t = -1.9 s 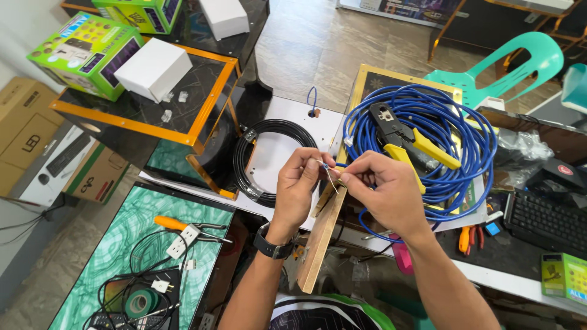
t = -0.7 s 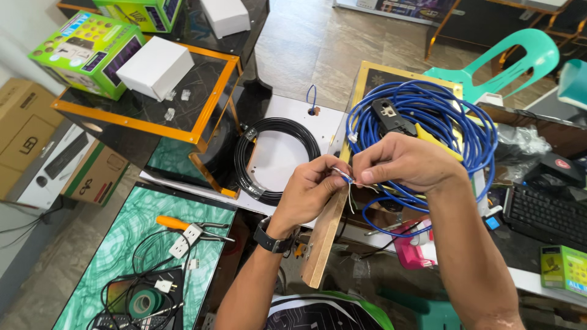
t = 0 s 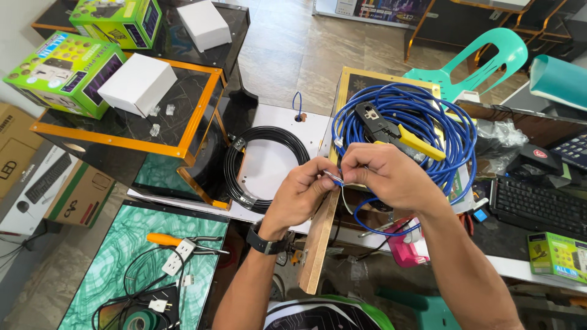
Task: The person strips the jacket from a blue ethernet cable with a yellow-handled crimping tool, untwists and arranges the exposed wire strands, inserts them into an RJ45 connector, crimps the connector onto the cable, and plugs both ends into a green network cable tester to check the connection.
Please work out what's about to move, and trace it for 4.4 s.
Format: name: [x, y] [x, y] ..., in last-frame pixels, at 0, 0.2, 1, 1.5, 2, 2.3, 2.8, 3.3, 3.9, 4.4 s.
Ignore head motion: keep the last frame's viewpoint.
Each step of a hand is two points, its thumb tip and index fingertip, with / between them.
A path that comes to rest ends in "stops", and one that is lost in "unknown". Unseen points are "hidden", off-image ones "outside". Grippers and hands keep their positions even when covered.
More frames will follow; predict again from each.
blue ethernet cable with stripped end: [338, 182] [332, 179] [325, 169] [320, 159] [321, 166] [325, 165] [338, 177] [344, 177] [340, 186] [332, 182]
left hand: [333, 181]/[339, 177] [327, 175]/[331, 175] [322, 169]/[325, 165] [313, 159]/[317, 155] [310, 167]/[303, 152] [314, 167]/[312, 158] [323, 182]/[321, 173] [348, 202]/[346, 194] [348, 205]/[338, 203] [317, 202]/[312, 192]
right hand: [346, 176]/[350, 177] [343, 161]/[346, 160] [331, 172]/[331, 168] [339, 160]/[339, 147] [326, 173]/[317, 163] [331, 164]/[325, 159] [339, 173]/[336, 170] [345, 175]/[339, 172] [343, 183]/[337, 177] [337, 180]/[333, 176]

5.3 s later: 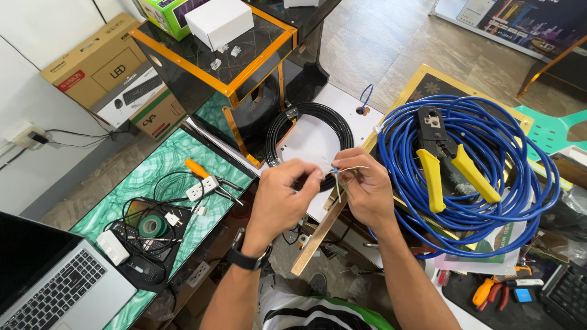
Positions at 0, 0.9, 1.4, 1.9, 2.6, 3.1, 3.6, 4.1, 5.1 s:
blue ethernet cable with stripped end: [335, 171] [339, 171] [356, 158] [352, 160] [362, 163] [339, 168] stops
left hand: [318, 174]/[318, 171] [320, 169]/[314, 173] [331, 182]/[329, 173] [339, 161]/[335, 163] [335, 161]/[341, 156] [343, 172]/[326, 174] [307, 132]/[311, 134] [320, 148]/[319, 140] [319, 162]/[318, 153]
right hand: [339, 171]/[336, 167] [339, 171]/[335, 170] [349, 160]/[345, 155] [352, 160]/[347, 159] [352, 164]/[349, 165] [333, 172]/[330, 169] [337, 169]/[333, 169] stops

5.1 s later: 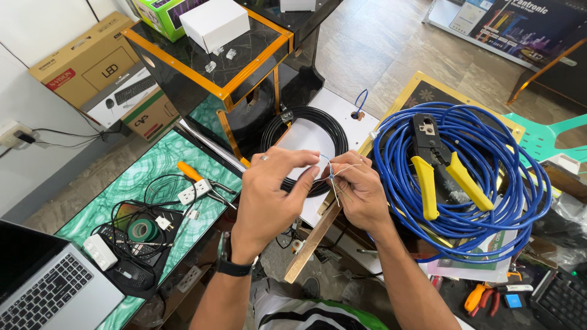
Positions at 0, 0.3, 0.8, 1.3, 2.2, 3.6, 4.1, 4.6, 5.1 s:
blue ethernet cable with stripped end: [331, 175] [331, 173] [331, 177] [332, 177] [328, 175] [345, 168] [342, 171] [342, 173] [330, 175]
left hand: [315, 170]/[314, 160] [316, 174]/[318, 162] [306, 166]/[318, 153] [315, 179]/[316, 181] [321, 168]/[319, 164] [325, 159]/[327, 160] [339, 156]/[341, 147] [347, 162]/[347, 163] [336, 166]/[347, 156]
right hand: [330, 173]/[329, 175] [332, 174]/[327, 173] [329, 176]/[329, 178] [330, 179]/[329, 177] [333, 176]/[325, 171] [339, 173]/[337, 166] [343, 176]/[334, 165] [372, 166]/[366, 157] [345, 173]/[349, 169]

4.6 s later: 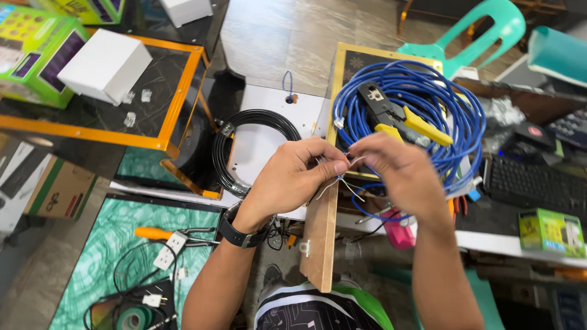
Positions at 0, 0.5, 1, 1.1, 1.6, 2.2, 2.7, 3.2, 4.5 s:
blue ethernet cable with stripped end: [340, 177] [333, 185] [330, 187] [333, 189] [340, 195] [338, 182] [329, 185] [329, 175] [339, 173]
left hand: [343, 166]/[340, 165] [332, 172]/[335, 158] [325, 176]/[327, 167] [329, 180]/[330, 171] [337, 195]/[338, 189] [336, 179]/[332, 181] [326, 189]/[330, 191] [326, 170]/[329, 174] [336, 174]/[332, 178]
right hand: [364, 158]/[354, 151] [352, 180]/[354, 174] [343, 186]/[342, 180] [342, 183]/[344, 178] [342, 174]/[343, 169] [352, 178]/[357, 175] [332, 172]/[333, 175] [342, 159]/[343, 158] [350, 162]/[347, 162]

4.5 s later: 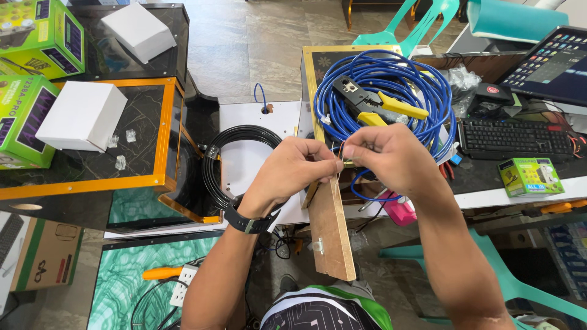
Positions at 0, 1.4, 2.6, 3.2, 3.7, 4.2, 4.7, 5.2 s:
blue ethernet cable with stripped end: [339, 165] [342, 166] [343, 160] [356, 155] [348, 158] [340, 160] [340, 156] [349, 156]
left hand: [339, 167]/[335, 171] [346, 157]/[345, 167] [341, 158]/[338, 162] [354, 154]/[357, 152] [347, 153]/[346, 157] [341, 150]/[341, 156] [340, 151]/[342, 156] [347, 152]/[350, 150]
right hand: [347, 153]/[344, 154] [338, 183]/[324, 177] [349, 143]/[357, 145] [363, 140]/[370, 139] [361, 158]/[363, 158] [365, 141]/[367, 133] [344, 174]/[337, 166] [356, 145]/[362, 144]

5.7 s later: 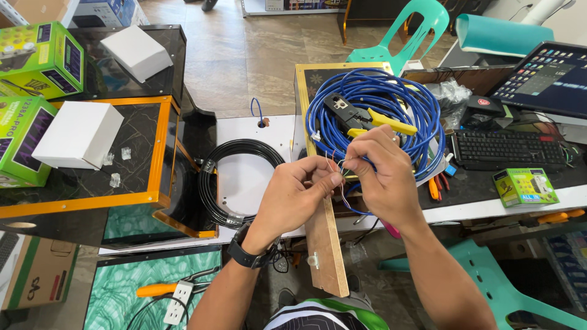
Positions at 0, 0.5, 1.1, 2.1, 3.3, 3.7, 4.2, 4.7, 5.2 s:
blue ethernet cable with stripped end: [340, 175] [334, 170] [336, 163] [332, 161] [335, 147] [336, 147] [345, 151] [349, 153] [345, 151]
left hand: [339, 177]/[339, 175] [332, 169]/[335, 168] [334, 165]/[330, 157] [329, 154]/[331, 156] [334, 149]/[329, 148] [339, 150]/[328, 153] [347, 153]/[340, 154] [346, 155]/[342, 155] [342, 152]/[337, 155]
right hand: [346, 159]/[351, 159] [347, 170]/[349, 167] [351, 148]/[344, 152] [346, 164]/[343, 163] [355, 141]/[350, 151] [335, 148]/[335, 148] [356, 132]/[346, 138] [350, 140]/[347, 144] [335, 154]/[339, 147]

